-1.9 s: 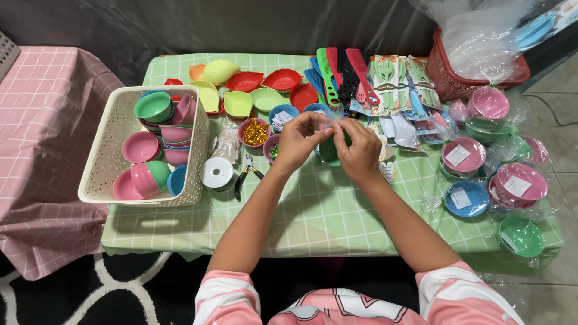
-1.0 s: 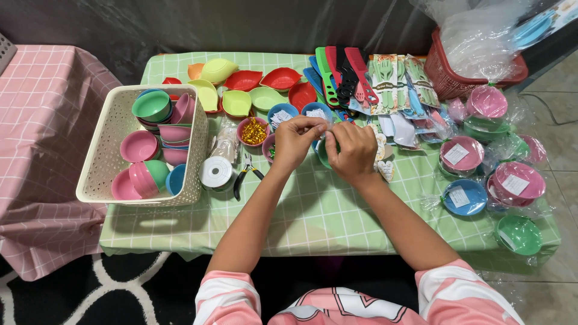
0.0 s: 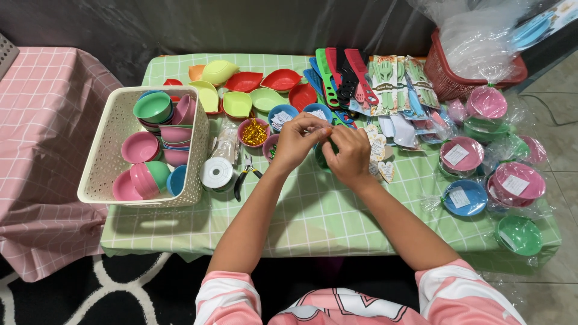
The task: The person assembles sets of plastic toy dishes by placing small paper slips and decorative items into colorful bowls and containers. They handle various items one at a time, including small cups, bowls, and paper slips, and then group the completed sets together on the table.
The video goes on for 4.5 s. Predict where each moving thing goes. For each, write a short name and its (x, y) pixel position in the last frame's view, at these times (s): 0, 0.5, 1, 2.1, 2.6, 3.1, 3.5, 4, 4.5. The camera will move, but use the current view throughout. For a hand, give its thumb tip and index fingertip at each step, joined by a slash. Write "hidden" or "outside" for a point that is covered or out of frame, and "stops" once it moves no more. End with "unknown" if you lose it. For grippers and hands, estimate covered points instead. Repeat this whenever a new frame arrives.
green bowl wrapped in clear plastic: (327, 153) (327, 154) (338, 149) (341, 153) (338, 153) (331, 157) (332, 146) (346, 137) (342, 146)
left hand: (331, 130)/(330, 121) (335, 132)/(328, 106) (340, 128)/(346, 121) (340, 135)/(350, 126) (340, 138)/(346, 137) (332, 136)/(335, 140) (332, 125)/(334, 126) (345, 116)/(351, 109) (342, 125)/(343, 117)
right hand: (328, 137)/(329, 142) (329, 134)/(330, 141) (342, 124)/(337, 117) (343, 126)/(341, 117) (340, 132)/(339, 123) (333, 132)/(331, 121) (377, 114)/(369, 100) (359, 114)/(362, 114) (348, 121)/(349, 117)

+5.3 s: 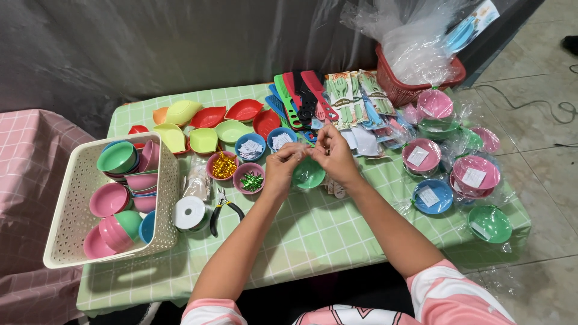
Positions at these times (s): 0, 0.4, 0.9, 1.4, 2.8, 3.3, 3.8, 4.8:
green bowl wrapped in clear plastic: (307, 172) (303, 169) (309, 173) (305, 169) (295, 177) (295, 166) (298, 164) (307, 166)
left hand: (308, 153)/(308, 148) (303, 148)/(303, 146) (311, 153)/(311, 149) (304, 150)/(304, 145) (308, 160)/(294, 142) (299, 146)/(291, 140) (304, 149)/(294, 147) (319, 167)/(320, 155)
right hand: (307, 149)/(318, 138) (324, 140)/(313, 144) (313, 142)/(324, 118) (311, 146)/(318, 117) (303, 163)/(310, 157) (302, 151)/(307, 144) (305, 145)/(308, 140) (313, 139)/(317, 131)

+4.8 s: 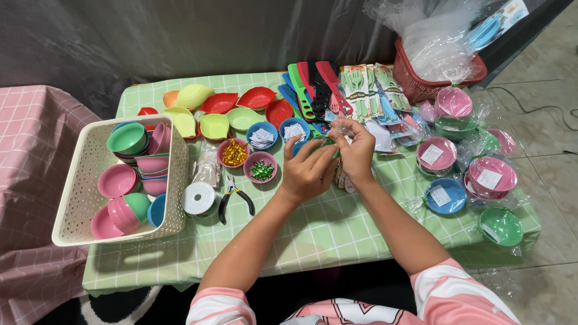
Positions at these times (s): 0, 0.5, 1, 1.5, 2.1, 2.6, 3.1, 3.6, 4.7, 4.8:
left hand: (336, 159)/(338, 147) (323, 140)/(321, 137) (320, 140)/(320, 138) (326, 144)/(321, 140) (314, 137)/(312, 139) (308, 128)/(309, 124) (304, 130)/(305, 131) (311, 134)/(310, 130) (321, 140)/(317, 139) (317, 137)/(315, 137)
right hand: (329, 130)/(334, 123) (322, 134)/(328, 128) (324, 131)/(324, 122) (328, 127)/(328, 122) (325, 132)/(348, 100) (311, 139)/(317, 125) (316, 137)/(319, 136) (314, 145)/(315, 142) (328, 128)/(326, 130) (328, 129)/(324, 131)

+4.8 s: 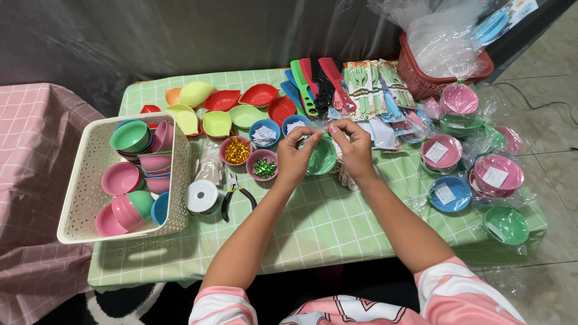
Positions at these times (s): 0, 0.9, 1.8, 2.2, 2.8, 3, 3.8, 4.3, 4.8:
green bowl wrapped in clear plastic: (319, 156) (321, 162) (342, 143) (485, 197) (408, 180) (414, 171) (408, 177) stops
left hand: (320, 135)/(318, 134) (322, 141)/(320, 144) (309, 130)/(316, 122) (318, 133)/(319, 125) (318, 161)/(316, 151) (307, 169)/(306, 162) (299, 175)/(297, 167) (300, 178)/(298, 171) (303, 179)/(301, 172)
right hand: (330, 126)/(327, 128) (323, 131)/(323, 130) (352, 133)/(343, 133) (457, 214)/(490, 182) (396, 196)/(405, 168) (403, 184)/(408, 165) (468, 44)/(463, 42) (461, 37)/(459, 42) (429, 71)/(433, 68)

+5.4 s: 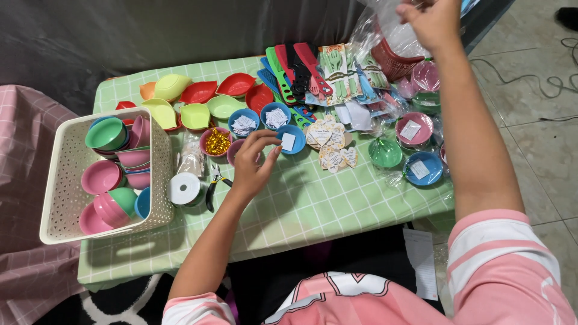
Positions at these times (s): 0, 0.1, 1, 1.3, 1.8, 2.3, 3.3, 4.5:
empty clear plastic bag: (379, 32) (358, 46) (288, 137) (295, 129) (293, 137) (291, 127) (291, 123) (286, 106)
left hand: (279, 146)/(281, 144) (282, 142)/(284, 135) (263, 113)/(258, 102) (288, 131)/(280, 125) (279, 129)/(283, 123) (267, 120)/(274, 126) (268, 120)/(270, 123) (264, 117)/(260, 113)
right hand: (399, 6)/(405, 4) (368, 31)/(372, 23) (299, 97)/(300, 99) (306, 97)/(308, 91) (298, 103)/(302, 105) (307, 94)/(307, 98) (310, 96)/(313, 87) (323, 98)/(320, 74)

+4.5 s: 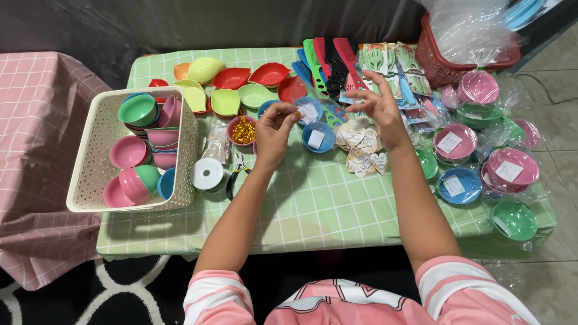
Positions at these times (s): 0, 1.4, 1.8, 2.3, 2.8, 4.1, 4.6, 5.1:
empty clear plastic bag: (323, 104) (324, 148) (324, 151) (320, 143) (317, 143) (303, 133) (313, 112) (304, 101)
left hand: (299, 112)/(295, 107) (317, 130)/(317, 133) (317, 127)/(315, 128) (312, 118)/(304, 111) (304, 114)/(297, 119) (281, 102)/(284, 107) (288, 105)/(285, 107) (299, 112)/(300, 112)
right hand: (367, 100)/(364, 74) (334, 116)/(335, 112) (335, 107)/(336, 108) (329, 125)/(333, 97) (331, 111)/(335, 93) (332, 117)/(329, 116) (352, 97)/(343, 103) (323, 129)/(337, 85)

